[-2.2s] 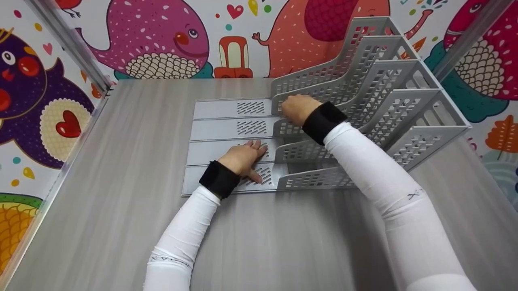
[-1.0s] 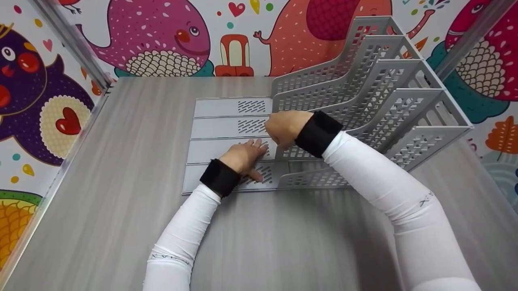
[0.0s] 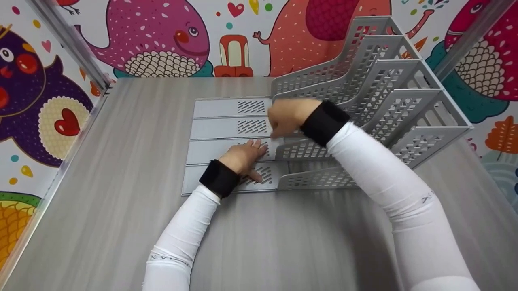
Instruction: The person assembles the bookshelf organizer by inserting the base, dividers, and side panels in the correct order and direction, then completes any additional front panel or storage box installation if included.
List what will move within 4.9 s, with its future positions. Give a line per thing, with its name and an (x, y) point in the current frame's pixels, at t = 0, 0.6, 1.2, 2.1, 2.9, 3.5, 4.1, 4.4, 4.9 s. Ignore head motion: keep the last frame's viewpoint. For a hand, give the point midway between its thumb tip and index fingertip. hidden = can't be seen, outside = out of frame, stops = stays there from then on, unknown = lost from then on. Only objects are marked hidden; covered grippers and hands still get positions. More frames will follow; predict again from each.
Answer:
right hand: (278, 129) (303, 92) stops

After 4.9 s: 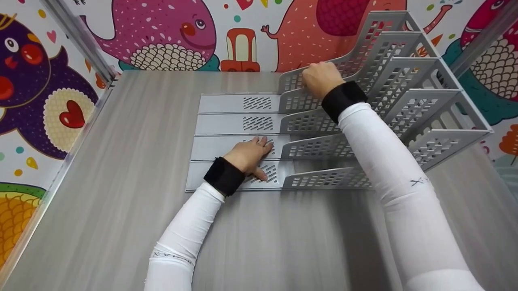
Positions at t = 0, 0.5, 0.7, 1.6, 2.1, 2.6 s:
right hand: (312, 86) (313, 84) (312, 83) (310, 86) (311, 70) (312, 65)

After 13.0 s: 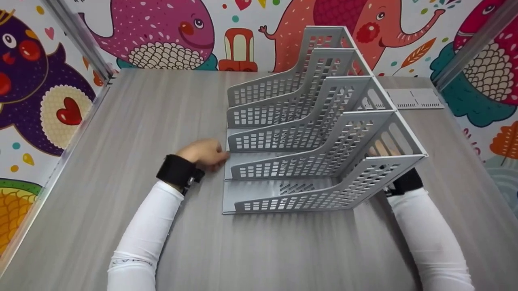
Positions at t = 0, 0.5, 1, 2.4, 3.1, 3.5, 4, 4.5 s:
gray perforated file organizer with dividers: (316, 131) (310, 130) (309, 130) (291, 108) (287, 111) stops
gray grooved base panel: (279, 162) (279, 161) (279, 161) (231, 112) (246, 108) stops
left hand: (223, 164) (228, 164) (232, 162) (231, 100) (260, 107) (259, 114) (246, 74) (248, 54)

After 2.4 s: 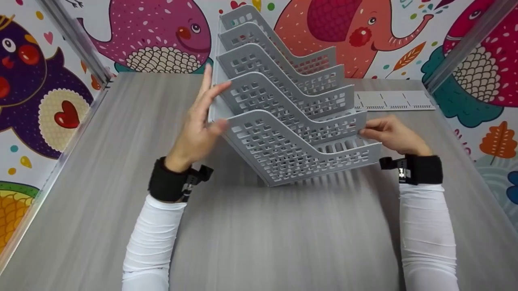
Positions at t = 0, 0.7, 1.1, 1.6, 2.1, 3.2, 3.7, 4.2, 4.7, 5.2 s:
gray grooved base panel: (227, 113) (241, 110) (240, 109) (239, 111) (238, 111) (236, 110) (240, 108) (233, 105) stops
narrow gray front panel: (387, 100) (387, 100) (387, 100) (387, 100) (387, 100) (387, 100) (387, 100) (387, 100) (386, 112) (372, 112)
left hand: (227, 101) (255, 108) (254, 115) (242, 77) (243, 57) (242, 58) (264, 118) (254, 113) (253, 114) (252, 117)
right hand: (357, 139) (335, 159) (334, 159) (334, 159) (335, 160) (331, 149) (339, 132) (340, 118) (346, 118) (341, 133)

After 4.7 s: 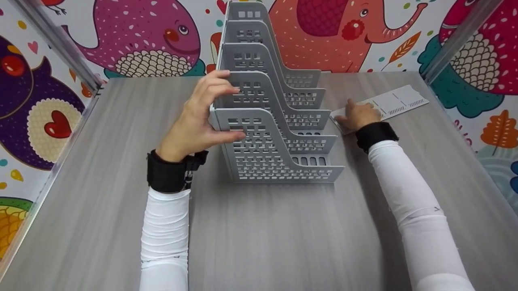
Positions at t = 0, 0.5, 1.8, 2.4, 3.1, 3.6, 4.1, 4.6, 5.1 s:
gray grooved base panel: (219, 109) (219, 109) (226, 107) (231, 102) stops
narrow gray front panel: (380, 107) (366, 109) (358, 98) (348, 97) (343, 96) (341, 96) stops
left hand: (241, 117) (240, 120) (245, 122) (252, 112) stops
right hand: (341, 114) (337, 130) (363, 111) (355, 110) (350, 110) (348, 109) (346, 108) (346, 106) (344, 101)

